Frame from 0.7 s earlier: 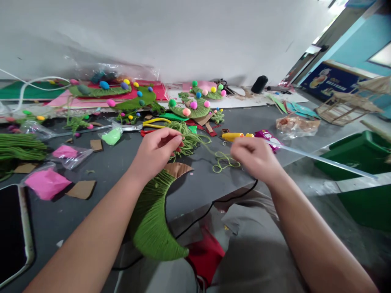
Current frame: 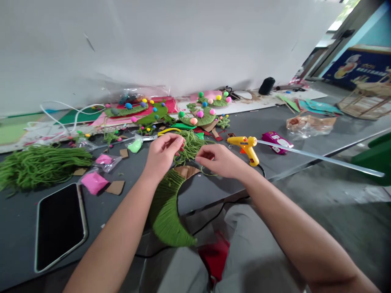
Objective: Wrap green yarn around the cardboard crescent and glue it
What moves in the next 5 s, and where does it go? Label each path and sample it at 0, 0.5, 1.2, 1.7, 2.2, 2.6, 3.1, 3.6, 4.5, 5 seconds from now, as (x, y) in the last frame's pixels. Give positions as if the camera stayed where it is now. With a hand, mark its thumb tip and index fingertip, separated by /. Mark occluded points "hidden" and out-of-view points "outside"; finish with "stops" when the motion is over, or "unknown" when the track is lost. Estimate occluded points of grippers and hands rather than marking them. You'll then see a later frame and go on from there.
yarn-wrapped cardboard crescent: (164, 205) (164, 205) (164, 205) (164, 205) (164, 205) (164, 205) (164, 205) (162, 208) (174, 190) (175, 184)
green yarn strand: (204, 169) (212, 170) (207, 173) (213, 171) (218, 167) (223, 164) (222, 165) (221, 165) (201, 151) (194, 150)
left hand: (184, 140)/(184, 143) (194, 155)/(194, 153) (191, 159)/(190, 161) (194, 160)/(189, 127) (165, 196)/(219, 160) (172, 229)/(210, 198) (186, 218)/(209, 199) (186, 184)/(176, 170) (198, 160)/(196, 136) (195, 153)/(194, 147)
right hand: (198, 159)/(200, 163) (201, 154)/(203, 159) (185, 160)/(189, 167) (202, 146)/(201, 144) (206, 179)/(194, 156) (213, 146)/(211, 145) (209, 149)/(212, 155) (212, 146)/(207, 145) (203, 151)/(200, 152) (199, 152)/(197, 152)

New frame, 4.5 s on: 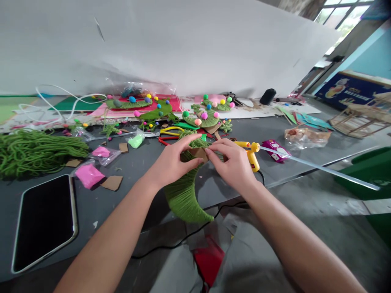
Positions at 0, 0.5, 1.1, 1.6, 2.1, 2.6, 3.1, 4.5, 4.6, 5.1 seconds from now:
yarn-wrapped cardboard crescent: (180, 189) (182, 182) (172, 205) (175, 206) (179, 186) (168, 207) (171, 211) (170, 209) (173, 201) (173, 191)
green yarn strand: (206, 151) (201, 150) (222, 175) (198, 165) (198, 152) (202, 169) (203, 177) (202, 179) (200, 172) (218, 189)
left hand: (205, 160)/(203, 136) (202, 153)/(200, 147) (204, 174)/(203, 169) (207, 175)/(204, 174) (200, 156)/(197, 154) (202, 173)/(202, 171) (207, 182)/(205, 180) (205, 178)/(202, 178) (203, 170)/(200, 171) (198, 157)/(196, 156)
right hand: (209, 152)/(205, 153) (207, 153)/(203, 152) (209, 162)/(206, 165) (200, 161)/(203, 164) (207, 160)/(205, 160) (208, 161)/(206, 166) (200, 164)/(205, 168) (202, 167)/(205, 169) (204, 168)/(206, 170) (208, 164)/(204, 169)

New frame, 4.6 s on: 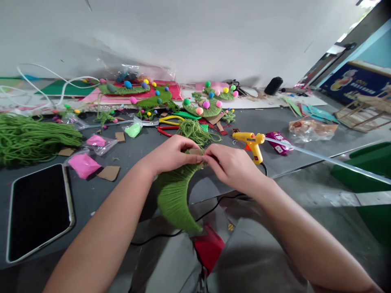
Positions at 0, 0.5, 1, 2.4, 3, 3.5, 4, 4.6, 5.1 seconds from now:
yarn-wrapped cardboard crescent: (173, 192) (174, 182) (169, 205) (172, 198) (178, 184) (173, 201) (179, 181) (174, 203) (177, 198)
green yarn strand: (202, 163) (220, 180) (222, 183) (214, 173) (210, 158) (208, 168) (204, 148) (210, 167) (207, 164)
left hand: (206, 160)/(201, 162) (200, 146)/(198, 145) (209, 172)/(209, 171) (209, 166)/(206, 168) (206, 150)/(204, 148) (210, 170)/(209, 170) (206, 151)/(204, 148) (211, 169)/(209, 169) (209, 164)/(210, 165)
right hand: (206, 158)/(208, 161) (210, 155)/(206, 159) (206, 155)/(208, 159) (209, 156)/(211, 160) (213, 158)/(211, 164) (211, 154)/(211, 158) (215, 158)/(214, 162) (215, 156)/(211, 161) (210, 155)/(210, 158)

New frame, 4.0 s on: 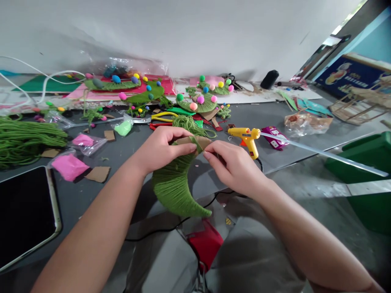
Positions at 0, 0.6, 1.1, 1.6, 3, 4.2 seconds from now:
yarn-wrapped cardboard crescent: (171, 181) (166, 203) (170, 198) (174, 181) (174, 180) (171, 195)
green yarn strand: (197, 145) (204, 164) (201, 162) (202, 143) (196, 142) (199, 155)
left hand: (199, 149)/(198, 146) (204, 167)/(202, 167) (203, 162)/(204, 162) (197, 142)/(197, 137) (196, 144)/(196, 141) (203, 160)/(201, 161)
right hand: (209, 156)/(208, 160) (209, 153)/(205, 158) (204, 152)/(204, 155) (209, 150)/(207, 154) (208, 153)/(206, 155) (206, 158)/(200, 155)

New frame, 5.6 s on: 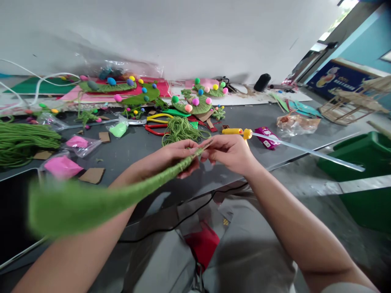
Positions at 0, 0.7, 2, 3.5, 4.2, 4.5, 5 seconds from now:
yarn-wrapped cardboard crescent: (131, 194) (158, 148) (137, 147) (185, 176) stops
green yarn strand: (200, 151) (198, 144) (191, 147) (185, 131) (180, 136) stops
left hand: (200, 151)/(200, 155) (181, 116)/(180, 131) (190, 137)/(186, 145) (184, 125)/(183, 140) (176, 131)/(172, 140) stops
right hand: (204, 155)/(197, 149) (201, 144)/(207, 153) (195, 150)/(196, 154) (187, 136)/(186, 140) (183, 135)/(188, 140) (183, 136)/(188, 139) (185, 136)/(193, 138)

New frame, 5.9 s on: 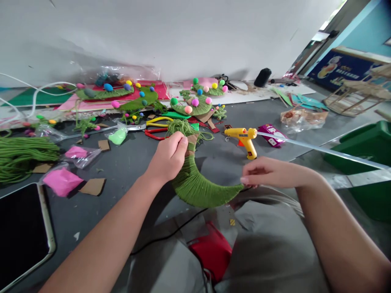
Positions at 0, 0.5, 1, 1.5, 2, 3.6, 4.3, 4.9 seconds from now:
yarn-wrapped cardboard crescent: (194, 188) (195, 188) (195, 191) (194, 196) (194, 196) (193, 193) (194, 194) (196, 197)
yellow hot glue gun: (244, 136) (242, 132) (236, 143) (229, 146) (229, 147) hidden (248, 134) (247, 134)
left hand: (189, 139)/(181, 152) (188, 140)/(183, 152) (187, 141)/(179, 153) (188, 143)/(182, 155) (189, 143)/(182, 156) (188, 142)/(181, 155) (189, 143)/(183, 156) (194, 145)/(188, 157)
right hand: (243, 179)/(251, 184) (237, 143)/(238, 144) (233, 159)/(228, 158) (227, 161)/(224, 162) (227, 162)/(226, 164) unknown

